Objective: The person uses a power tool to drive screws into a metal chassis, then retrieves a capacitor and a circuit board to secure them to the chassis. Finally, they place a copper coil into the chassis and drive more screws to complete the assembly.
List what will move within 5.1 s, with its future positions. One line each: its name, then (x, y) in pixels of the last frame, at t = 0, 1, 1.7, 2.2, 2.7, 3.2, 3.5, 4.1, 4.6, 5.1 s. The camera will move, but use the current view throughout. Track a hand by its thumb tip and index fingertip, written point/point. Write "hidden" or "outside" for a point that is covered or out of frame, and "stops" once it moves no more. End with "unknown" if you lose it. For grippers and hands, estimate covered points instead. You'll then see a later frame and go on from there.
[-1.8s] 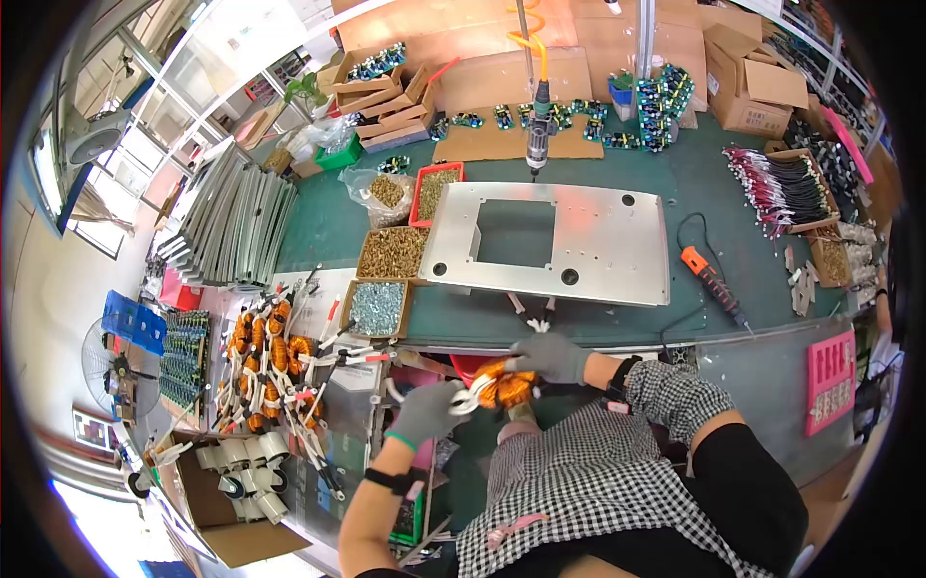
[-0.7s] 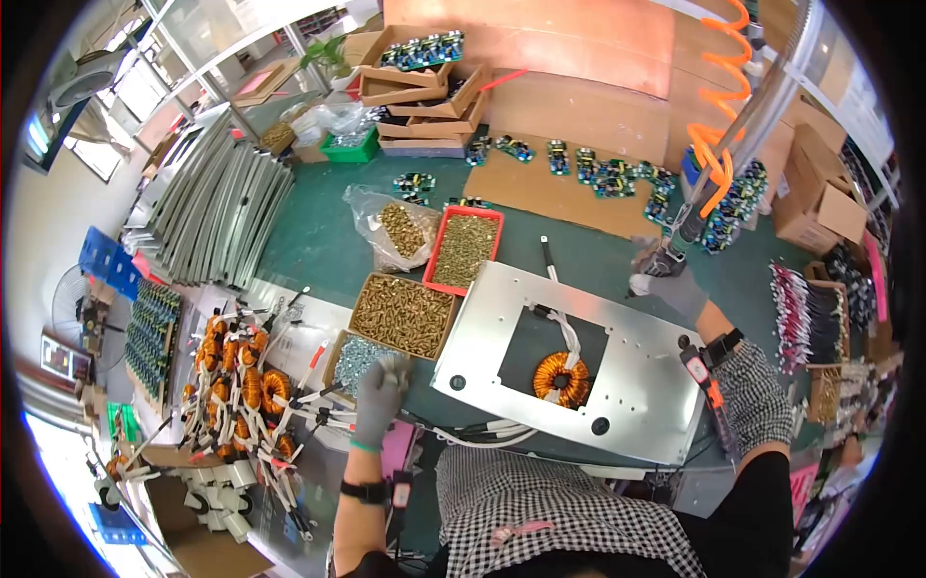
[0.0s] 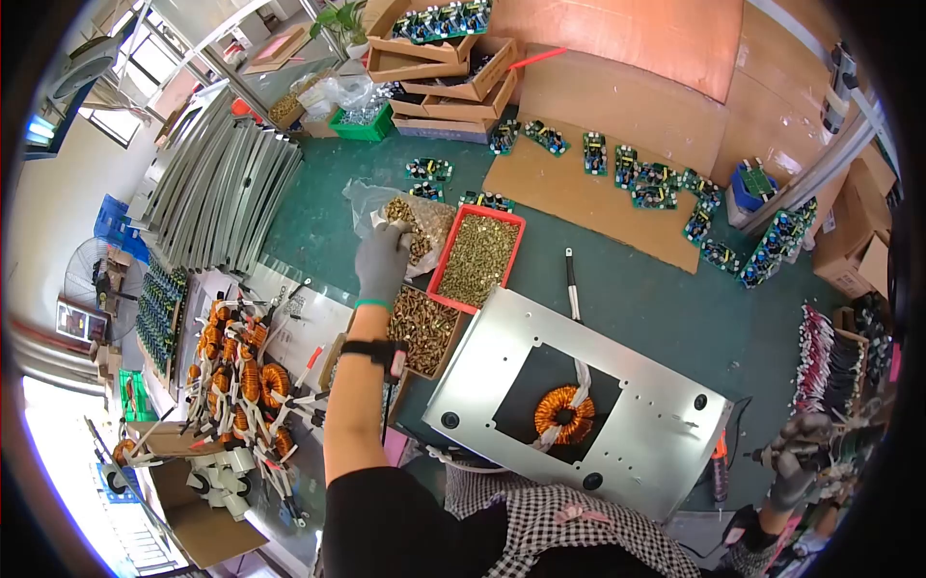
copper toroidal coil with white leads: (564, 415) (564, 415) (564, 415) (564, 415) (564, 415) (564, 415) (564, 415) (573, 431) hidden hidden
pneumatic screwdriver with orange hose: (828, 451) (760, 543) hidden hidden hidden (767, 500) (759, 495) (759, 494) (768, 491) (768, 493)
small brass screw: hidden hidden hidden (710, 487) (697, 488) (686, 485) (674, 482) (673, 481) (692, 475) (701, 477)
left hand: (406, 238)/(407, 231) (369, 305)/(373, 294) (686, 472)/(695, 465) (705, 487)/(706, 473) (686, 488)/(693, 476) (649, 497)/(655, 489) (530, 471)/(517, 453) (557, 472)/(558, 463) (599, 451)/(599, 443) (602, 448)/(602, 441)
right hand: (777, 456)/(804, 422) (700, 537)/(739, 494) (759, 558)/(797, 524) (786, 536)/(822, 508) (778, 544)/(812, 508) (711, 471)/(740, 463) (710, 470)/(746, 453) stops

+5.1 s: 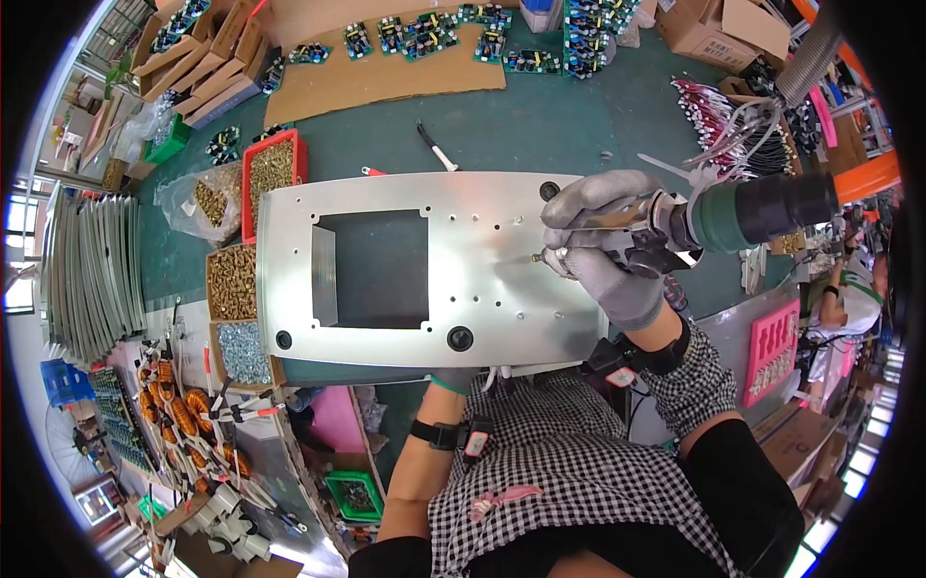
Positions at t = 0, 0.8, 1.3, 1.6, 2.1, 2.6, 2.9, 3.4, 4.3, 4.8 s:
pneumatic screwdriver with orange hose: (677, 227) (683, 236) (642, 267) (622, 294) (631, 259) (764, 212) (804, 224) (763, 208) (673, 205) (665, 198)
small brass screw: (534, 259) (532, 260) (501, 304) stops
small brass screw: hidden hidden hidden hidden hidden hidden hidden (532, 257) (509, 210) hidden
left hand: (487, 304)/(485, 297) (483, 300)/(482, 294) (481, 300)/(481, 293) (481, 296)/(481, 289) (477, 306)/(478, 299) (574, 292)/(575, 282) (572, 265)/(570, 245) (507, 257)/(518, 245) (445, 404)/(463, 407) (468, 256)/(467, 252)
right hand: (561, 249)/(585, 194) (571, 254)/(595, 203) (524, 312)/(529, 261) (509, 326)/(519, 281) (523, 312)/(518, 257) (668, 231)/(699, 168) (739, 246)/(771, 167) (707, 243)/(720, 128) (559, 221)/(589, 156) (560, 211)/(568, 178)

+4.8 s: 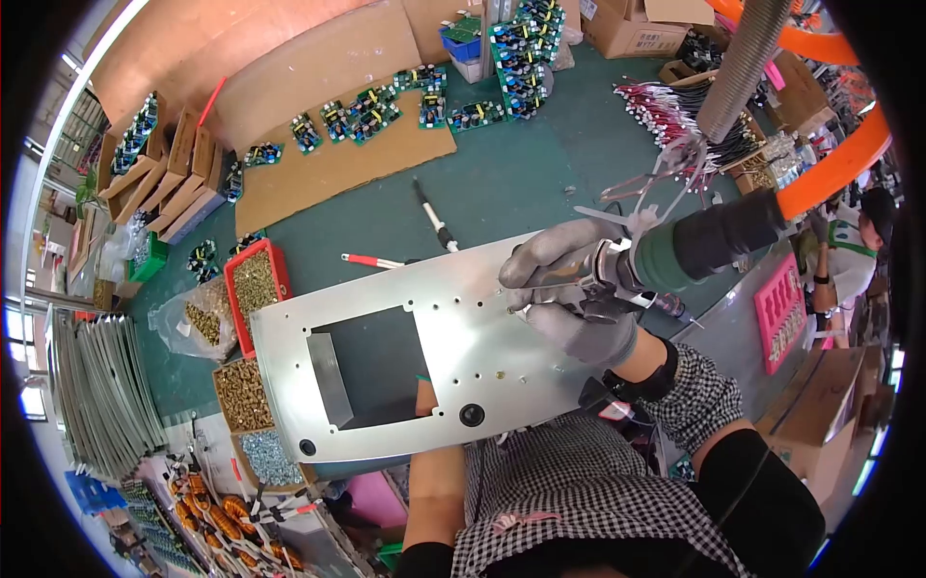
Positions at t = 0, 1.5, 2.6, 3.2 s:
pneumatic screwdriver with orange hose: (625, 269) (516, 268) (506, 276) (526, 273)
left hand: (459, 330)/(457, 325) (383, 429)/(386, 418) (258, 463)/(258, 455) (386, 385)/(374, 383)
right hand: (526, 306)/(525, 280) (475, 294)/(459, 227) (462, 298)/(451, 239) (472, 304)/(457, 251)

